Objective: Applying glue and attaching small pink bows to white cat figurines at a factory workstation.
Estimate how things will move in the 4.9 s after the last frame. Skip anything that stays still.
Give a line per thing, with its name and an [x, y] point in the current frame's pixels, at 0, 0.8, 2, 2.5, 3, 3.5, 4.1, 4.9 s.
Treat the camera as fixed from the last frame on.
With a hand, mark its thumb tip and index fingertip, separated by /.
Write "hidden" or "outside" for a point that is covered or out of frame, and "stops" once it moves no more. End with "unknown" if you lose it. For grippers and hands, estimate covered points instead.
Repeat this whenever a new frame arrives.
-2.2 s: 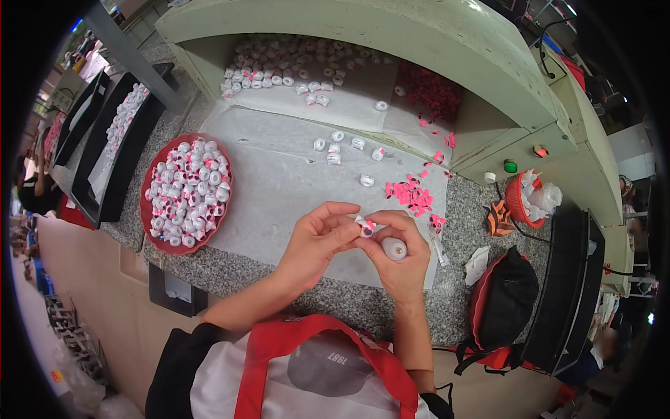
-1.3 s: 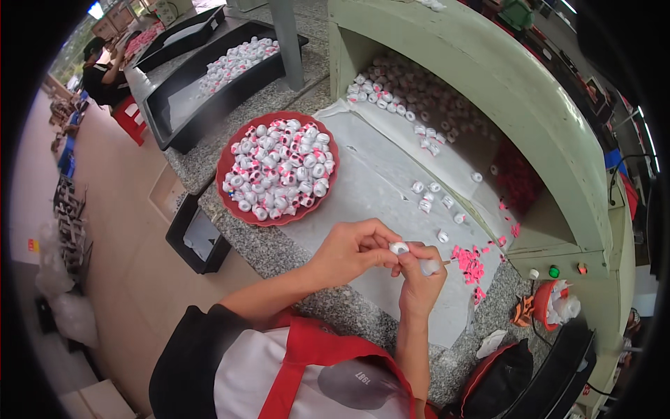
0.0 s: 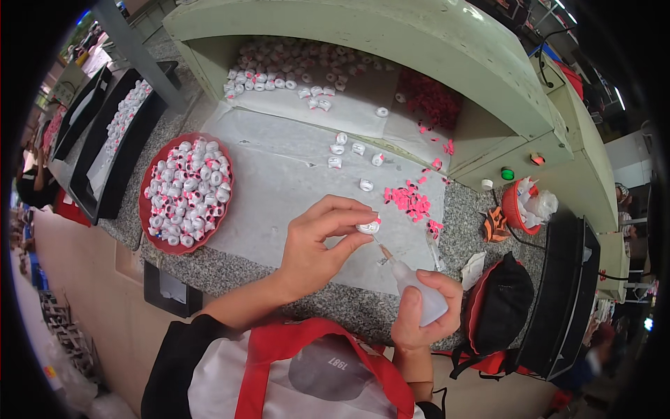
translucent glue bottle: [421, 296] [410, 292] [417, 298] [404, 208] [402, 258] [402, 257] [401, 247] [398, 252]
white cat figurine: [368, 226] [366, 229] [364, 231] [344, 226] [359, 222] [362, 233] [364, 229] [361, 241]
left hand: [362, 237]/[370, 213] [358, 238]/[364, 216] [359, 249]/[361, 216] [343, 240]/[344, 215] [353, 236]/[357, 211] [351, 247]/[361, 221] [358, 234]/[366, 218] [350, 244]/[353, 230]
right hand: [403, 287]/[425, 274] [395, 282]/[411, 270] [404, 289]/[418, 276] [393, 207]/[403, 205] [373, 244]/[379, 238] [367, 244]/[377, 239] [368, 239]/[374, 227] [361, 249]/[368, 234]

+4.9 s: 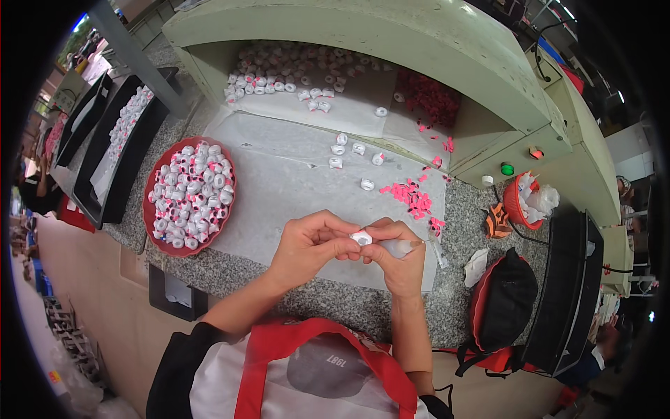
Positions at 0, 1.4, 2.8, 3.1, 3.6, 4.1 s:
translucent glue bottle: [398, 248] [443, 258] [416, 289] [425, 292] [429, 294] [438, 240]
white cat figurine: [336, 163] [355, 211] [365, 222] [367, 222] [368, 224] [362, 225]
left hand: [350, 242]/[353, 228] [350, 222]/[364, 190] [362, 234]/[367, 208] [362, 237]/[366, 206] [364, 242]/[367, 208] [358, 239]/[361, 211]
right hand: [361, 247]/[368, 232] [428, 261]/[446, 239] [400, 279]/[416, 265] [406, 279]/[423, 265] [411, 282]/[428, 269] [428, 234]/[431, 229]

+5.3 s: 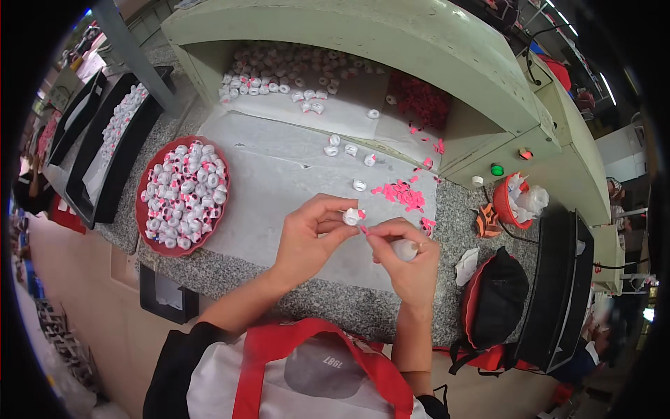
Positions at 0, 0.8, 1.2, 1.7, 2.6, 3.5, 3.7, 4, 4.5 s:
translucent glue bottle: [405, 249] [404, 250] [401, 243] [401, 248] [417, 251] [411, 282] stops
white cat figurine: [353, 216] [364, 232] [363, 223] [363, 237] hidden hidden hidden hidden hidden
white cat figurine: [359, 185] [359, 185] [359, 185] [359, 185] hidden [356, 215] stops
left hand: [350, 230]/[353, 204] [358, 239]/[367, 221] [356, 227]/[360, 210] [353, 247]/[358, 229] [352, 181]/[354, 171] [352, 231]/[351, 201] [351, 231]/[351, 201] [351, 231]/[354, 203] [346, 231]/[349, 199]
right hand: [376, 232]/[380, 227] [370, 243]/[379, 231] [367, 238]/[377, 226] [365, 246]/[371, 233] [392, 236]/[397, 230] [395, 275]/[409, 261] [393, 273]/[409, 259] [389, 274]/[403, 260] [392, 277]/[409, 262]

